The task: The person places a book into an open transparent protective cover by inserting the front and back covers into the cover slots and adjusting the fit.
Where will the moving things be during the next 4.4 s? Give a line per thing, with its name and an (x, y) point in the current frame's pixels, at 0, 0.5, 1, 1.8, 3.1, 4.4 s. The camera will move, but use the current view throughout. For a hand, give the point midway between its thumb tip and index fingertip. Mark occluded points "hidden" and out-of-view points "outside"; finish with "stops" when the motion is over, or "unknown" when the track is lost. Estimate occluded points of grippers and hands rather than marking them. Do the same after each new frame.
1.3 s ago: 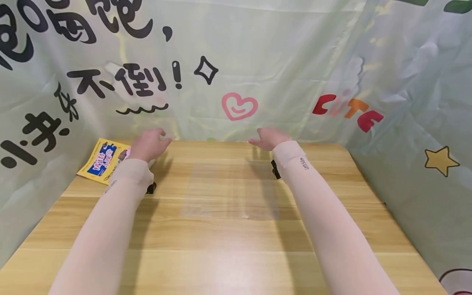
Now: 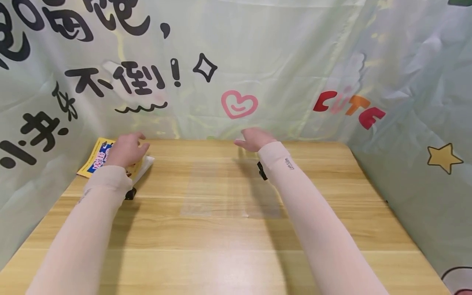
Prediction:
yellow illustrated book: (108, 161) (108, 161) (108, 161) (120, 165) (124, 163) (128, 168)
left hand: (150, 141) (138, 149) (120, 161) (104, 171) (101, 172) (103, 177)
right hand: (241, 139) (229, 142) (219, 148) (188, 159) (148, 177) (138, 186)

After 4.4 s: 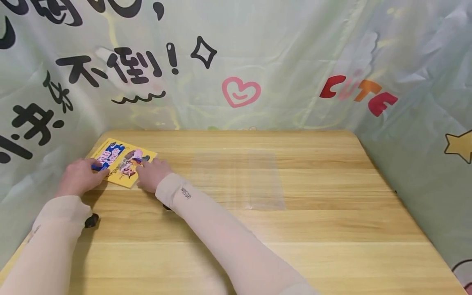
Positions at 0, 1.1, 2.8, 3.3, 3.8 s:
yellow illustrated book: (122, 162) (126, 170) (125, 179) stops
left hand: (103, 170) (97, 172) (98, 179) (97, 182) (93, 184)
right hand: (139, 179) (140, 189) (150, 195) (154, 186) (153, 185)

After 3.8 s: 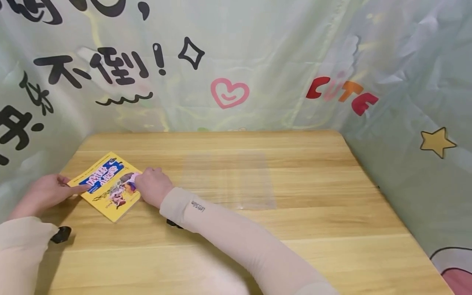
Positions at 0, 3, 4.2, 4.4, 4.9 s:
yellow illustrated book: (110, 185) (117, 166) (161, 162) (168, 164) (184, 167)
left hand: (77, 189) (82, 153) (130, 144) (138, 143) (156, 144)
right hand: (142, 188) (159, 175) (197, 179) (202, 182) (217, 185)

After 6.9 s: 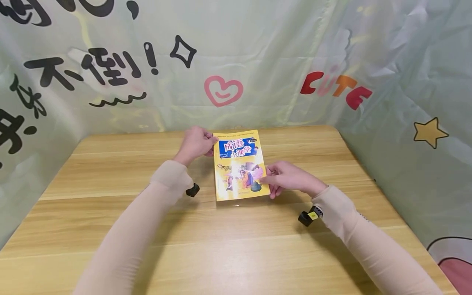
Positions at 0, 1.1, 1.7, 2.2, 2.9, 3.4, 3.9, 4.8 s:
yellow illustrated book: (240, 164) (246, 174) stops
left hand: (219, 142) (226, 155) (226, 158) (226, 159) (225, 161) (221, 163) (205, 169) (200, 188)
right hand: (269, 184) (273, 191) (272, 193) (273, 193) (273, 189) (271, 182) (270, 182) (269, 177)

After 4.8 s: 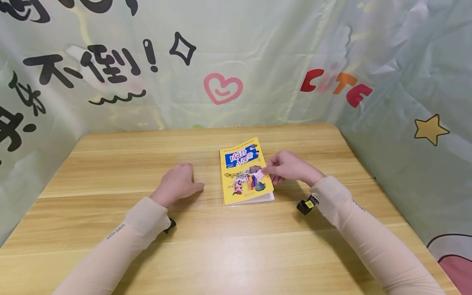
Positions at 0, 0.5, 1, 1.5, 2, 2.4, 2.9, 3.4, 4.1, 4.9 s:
yellow illustrated book: (246, 171) (246, 172) (245, 172) (245, 172) (243, 172) (243, 175) (242, 174) (239, 174) (237, 175) (235, 175)
transparent plastic book cover: (211, 177) (211, 177) (210, 178) (210, 178) (209, 178) (208, 177) (207, 177) (202, 178) (200, 178) (198, 178)
left hand: (200, 185) (199, 188) (200, 187) (204, 174) (204, 173) (206, 175) (206, 174) (204, 173) (205, 173) (202, 177)
right hand: (269, 175) (267, 172) (265, 168) (264, 161) (253, 153) (238, 155) (223, 164) (219, 171) (217, 175) (211, 178)

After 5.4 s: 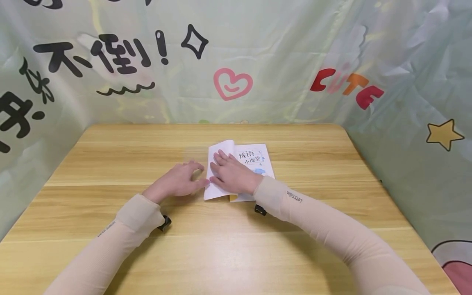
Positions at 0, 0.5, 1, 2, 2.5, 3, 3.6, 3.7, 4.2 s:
yellow illustrated book: (238, 172) (235, 172) (234, 171) (233, 172) (230, 172) (226, 173) stops
transparent plastic book cover: (199, 170) (195, 167) (193, 166) (193, 167) (190, 166) hidden hidden hidden hidden
right hand: (213, 171) (210, 167) (229, 168) (231, 172) (227, 173) (222, 175) (218, 177) (217, 179) (221, 176)

